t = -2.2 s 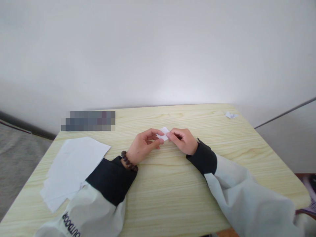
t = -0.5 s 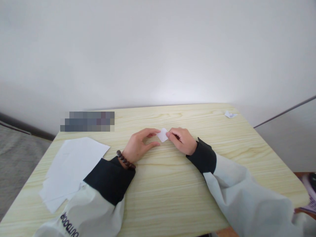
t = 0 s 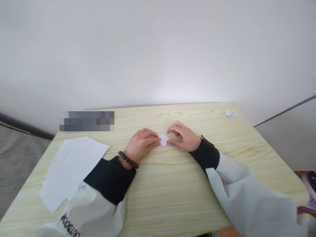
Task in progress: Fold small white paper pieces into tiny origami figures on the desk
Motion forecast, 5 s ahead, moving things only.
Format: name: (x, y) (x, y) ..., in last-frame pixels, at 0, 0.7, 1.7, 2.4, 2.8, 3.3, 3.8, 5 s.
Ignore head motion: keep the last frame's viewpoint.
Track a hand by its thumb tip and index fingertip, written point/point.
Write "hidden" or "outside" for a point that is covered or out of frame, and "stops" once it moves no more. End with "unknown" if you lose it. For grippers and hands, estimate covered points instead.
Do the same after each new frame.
left hand: (160, 142)/(161, 141) (159, 141)/(160, 141) (158, 137)/(159, 137) (159, 136)/(158, 136) (159, 137)/(159, 134) (159, 137)/(159, 135) (160, 135)/(161, 136) (161, 135)/(161, 134)
right hand: (167, 141)/(167, 135) (167, 137)/(167, 138) (165, 135)/(168, 137) (166, 134)/(168, 137) (164, 136)/(165, 135) (164, 137)/(164, 135) (164, 134)/(167, 138) (166, 136)/(167, 142)

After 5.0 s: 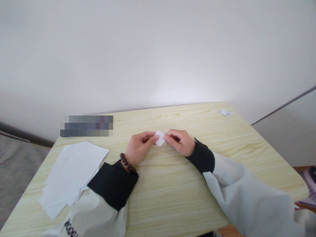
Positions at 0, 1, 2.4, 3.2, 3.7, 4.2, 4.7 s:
left hand: (160, 137)/(160, 136) (158, 137)/(159, 144) (162, 140)/(159, 137) (161, 140)/(159, 136) (160, 140)/(160, 141) (161, 139)/(160, 138) (160, 141)/(159, 141)

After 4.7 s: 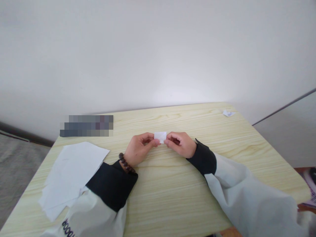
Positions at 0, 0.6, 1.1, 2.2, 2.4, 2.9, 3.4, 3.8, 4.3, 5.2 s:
right hand: (165, 142)/(169, 146) (166, 140)/(166, 139) (168, 137)/(166, 138) (165, 139)/(167, 142) (165, 138)/(167, 141) (165, 137)/(168, 141) (165, 137)/(168, 140) (165, 137)/(167, 140) (165, 137)/(165, 138) (164, 139)/(162, 137)

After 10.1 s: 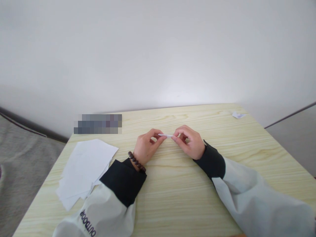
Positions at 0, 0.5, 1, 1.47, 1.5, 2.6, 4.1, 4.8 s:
left hand: (166, 137)/(164, 135) (167, 139)/(167, 141) (165, 135)/(167, 141) (165, 135)/(167, 138) (166, 135)/(167, 137) (167, 136)/(166, 132) (168, 138)/(169, 132) (169, 140)/(169, 134)
right hand: (174, 138)/(175, 138) (174, 138)/(175, 140) (173, 137)/(176, 139) (173, 137)/(175, 139) (173, 137)/(175, 139) (169, 141)/(171, 144) (169, 144)/(171, 146) (170, 144)/(171, 146)

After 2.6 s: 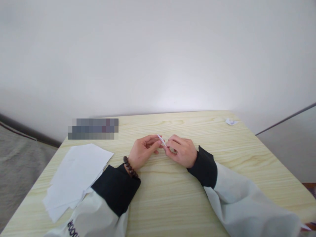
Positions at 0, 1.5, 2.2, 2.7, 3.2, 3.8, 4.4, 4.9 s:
small folded white paper piece: (162, 141) (163, 142) (163, 144) (163, 146) (166, 144) (165, 144) (164, 146) (165, 148)
left hand: (163, 141)/(163, 138) (164, 144)/(165, 138) (165, 145)/(166, 139) (165, 146)/(166, 140) (164, 146)/(166, 139) (164, 141)/(166, 143) (165, 143)/(164, 146) (166, 145)/(165, 148)
right hand: (165, 147)/(167, 149) (165, 150)/(167, 152) (166, 149)/(167, 152) (166, 149)/(166, 151) (169, 144)/(167, 140) (168, 145)/(167, 145) stops

